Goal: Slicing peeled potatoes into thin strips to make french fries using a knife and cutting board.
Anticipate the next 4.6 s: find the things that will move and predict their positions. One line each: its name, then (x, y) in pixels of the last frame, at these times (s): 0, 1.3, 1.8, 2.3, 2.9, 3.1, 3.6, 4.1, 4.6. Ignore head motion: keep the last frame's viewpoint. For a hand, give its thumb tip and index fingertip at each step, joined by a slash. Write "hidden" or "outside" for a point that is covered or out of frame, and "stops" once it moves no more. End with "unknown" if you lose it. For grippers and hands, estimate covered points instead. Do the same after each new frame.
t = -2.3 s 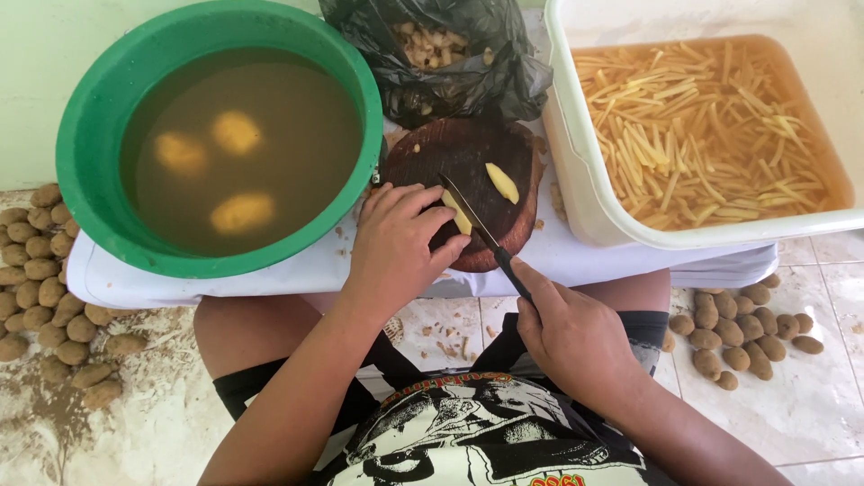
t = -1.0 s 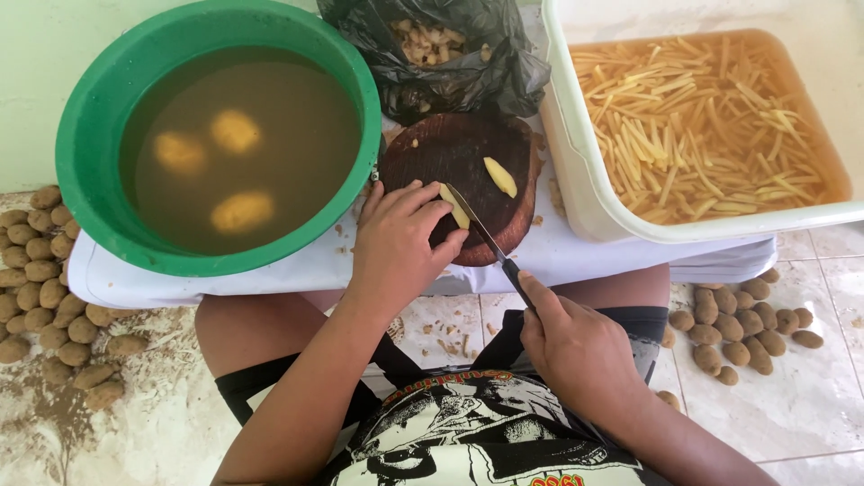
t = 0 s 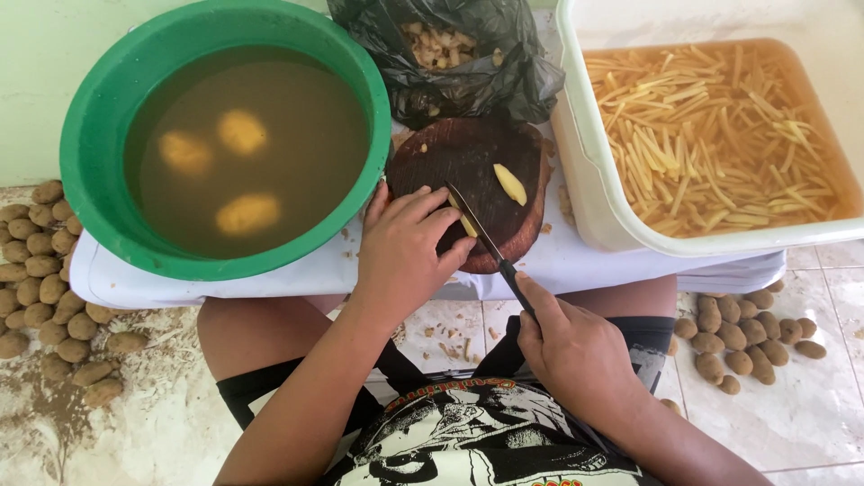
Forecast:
black-handled kitchen knife: (497, 255) (500, 256) (505, 257) (499, 259) (500, 258) (495, 258) (509, 261) (496, 250) (516, 253)
right hand: (532, 316)/(531, 274) (536, 324)/(538, 274) (538, 325)/(542, 279) (536, 327)/(537, 280) (535, 326)/(534, 278) (533, 322)/(527, 276) (549, 334)/(551, 280) (534, 316)/(532, 270) (554, 314)/(548, 273)

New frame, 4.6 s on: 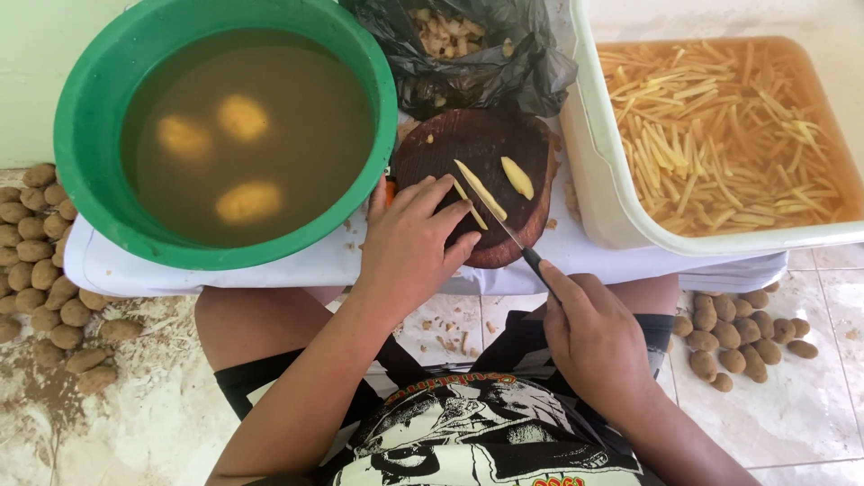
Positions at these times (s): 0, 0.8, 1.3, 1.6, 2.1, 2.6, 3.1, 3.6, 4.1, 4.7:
black-handled kitchen knife: (520, 244) (492, 260) (498, 250) (504, 245) (629, 200) (738, 177) (726, 178) (726, 178) (585, 259) (584, 251)
peeled potato slice: (475, 197) (472, 216) (476, 210) (480, 203) (598, 120) hidden hidden hidden hidden hidden
peeled potato slice: (517, 178) (517, 178) (517, 178) (517, 178) (517, 178) (517, 178) (517, 184) (512, 181) (512, 183) (484, 187)
left hand: (472, 237)/(467, 203) (459, 225)/(472, 191) (445, 224)/(464, 194) (448, 223)/(476, 173) (439, 232)/(465, 191) (450, 227)/(473, 200) (500, 194)/(521, 168) (504, 181)/(519, 169) (500, 186)/(506, 144) (476, 196)/(485, 183)
right hand: (556, 306)/(552, 265) (530, 323)/(523, 289) (536, 308)/(527, 278) (540, 312)/(533, 274) (650, 282)/(663, 242) (763, 255)/(778, 217) (742, 263)/(756, 226) (739, 262)/(756, 227) (626, 320)/(636, 286) (613, 314)/(628, 285)

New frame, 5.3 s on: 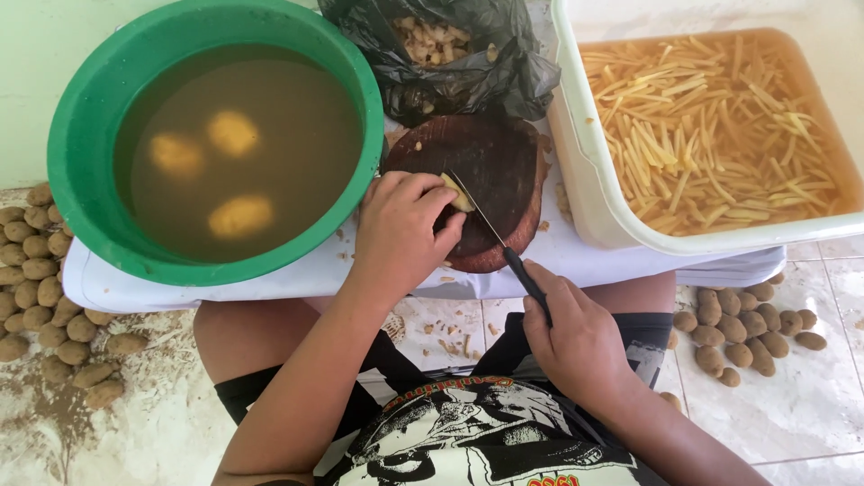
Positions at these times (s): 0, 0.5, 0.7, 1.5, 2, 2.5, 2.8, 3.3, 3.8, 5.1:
black-handled kitchen knife: (501, 243) (501, 244) (498, 244) (496, 244) (494, 245) (505, 266) (486, 230) (497, 239) (494, 240) (508, 270)
right hand: (533, 306)/(534, 265) (538, 310)/(533, 264) (536, 309)/(532, 262) (536, 309)/(531, 265) (529, 308)/(524, 265) (539, 335)/(539, 288) (517, 285)/(508, 247) (530, 298)/(525, 259) (528, 303)/(527, 262) (546, 337)/(547, 289)

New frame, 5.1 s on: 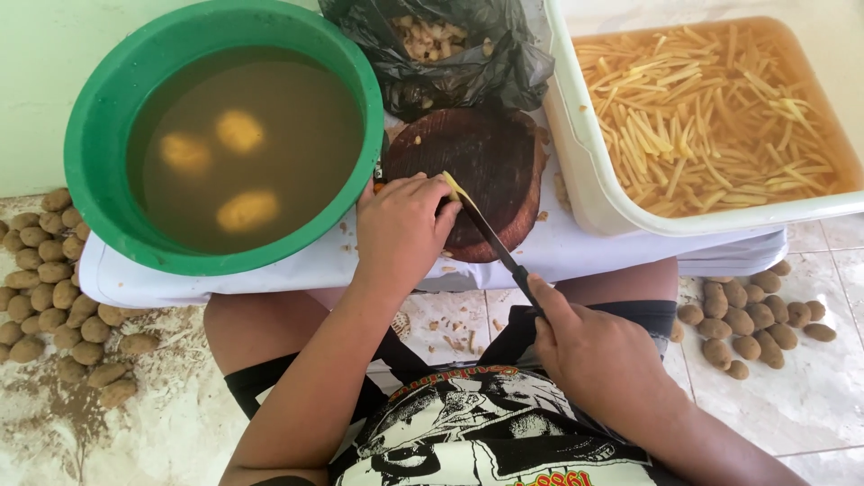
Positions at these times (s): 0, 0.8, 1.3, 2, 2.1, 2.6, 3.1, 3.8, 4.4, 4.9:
black-handled kitchen knife: (508, 259) (494, 239) (494, 226) (497, 226) (496, 226) (501, 227) (495, 234) (492, 234) (494, 240) (504, 246)
left hand: (451, 205)/(445, 199) (453, 205)/(445, 194) (459, 205)/(452, 192) (463, 205)/(467, 195) (463, 207)/(465, 196) (457, 208)/(463, 191) (461, 205)/(458, 195) (457, 210)/(457, 197) (456, 209)/(459, 195) (451, 214)/(449, 201)
right hand: (547, 324)/(546, 277) (530, 291)/(518, 253) (527, 279)/(519, 239) (529, 279)/(521, 240) (527, 284)/(520, 244) (535, 283)/(527, 241) (529, 289)/(520, 247) (525, 295)/(525, 250) (526, 298)/(525, 254) (541, 307)/(537, 261)

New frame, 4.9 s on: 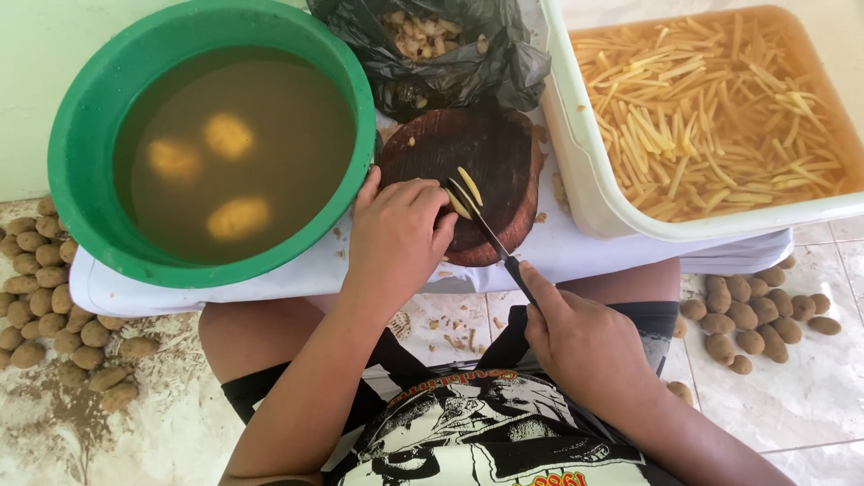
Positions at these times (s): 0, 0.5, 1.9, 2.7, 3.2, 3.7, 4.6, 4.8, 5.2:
black-handled kitchen knife: (499, 250) (500, 238) (525, 228) (515, 235) (523, 226) (519, 230) (714, 179) (755, 146) (493, 175)
peeled potato slice: (460, 198) (458, 189) (464, 198) (461, 198) (457, 195) (458, 194) (660, 82) hidden hidden
left hand: (445, 219)/(442, 205) (442, 210)/(459, 170) (448, 212)/(469, 185) (447, 220)/(466, 187) (447, 220)/(445, 213) (454, 222)/(454, 205) (475, 215)/(482, 188) (480, 221)/(487, 194) (478, 183)/(483, 156)
right hand: (538, 312)/(534, 265) (550, 303)/(524, 266) (558, 280)/(553, 240) (547, 285)/(539, 244) (557, 278)/(554, 239) (567, 273)/(548, 246) (779, 283)/(750, 215) (796, 233)/(799, 181) (533, 256)/(518, 197)

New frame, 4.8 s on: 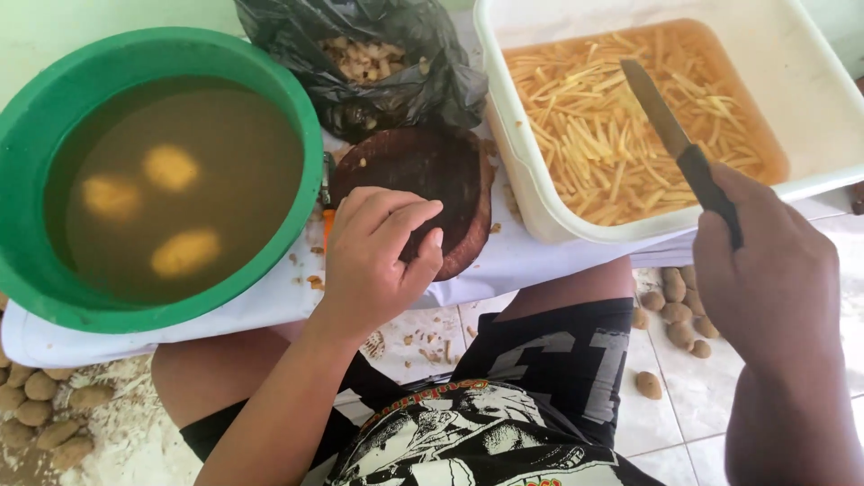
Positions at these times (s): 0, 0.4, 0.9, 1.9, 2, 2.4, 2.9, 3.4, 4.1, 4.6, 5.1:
black-handled kitchen knife: (683, 149) (446, 187) (430, 184) stops
bunch of cut potato strips: (635, 121) (635, 121) (635, 121) (628, 114) (638, 93) (651, 81) (628, 109) (633, 107) (628, 87) (632, 86) (623, 91)
left hand: (433, 234)/(437, 209) (426, 199)/(428, 173) (537, 132)/(557, 112) (566, 143)/(575, 138) (591, 114)/(596, 106) (608, 96)/(609, 84) (589, 233)/(661, 209) (582, 147)/(601, 150) (597, 60)/(618, 56) (589, 68)/(622, 79) (584, 140)/(596, 64)
right hand: (725, 227)/(723, 179) (491, 264)/(471, 208) (642, 176)/(620, 128) (657, 145)/(640, 133) (650, 138)/(650, 127) (668, 108)/(666, 107) (652, 117)/(657, 69) (653, 150)/(653, 78) (647, 135)/(638, 110) (655, 123)/(642, 99) (631, 146)/(646, 79)

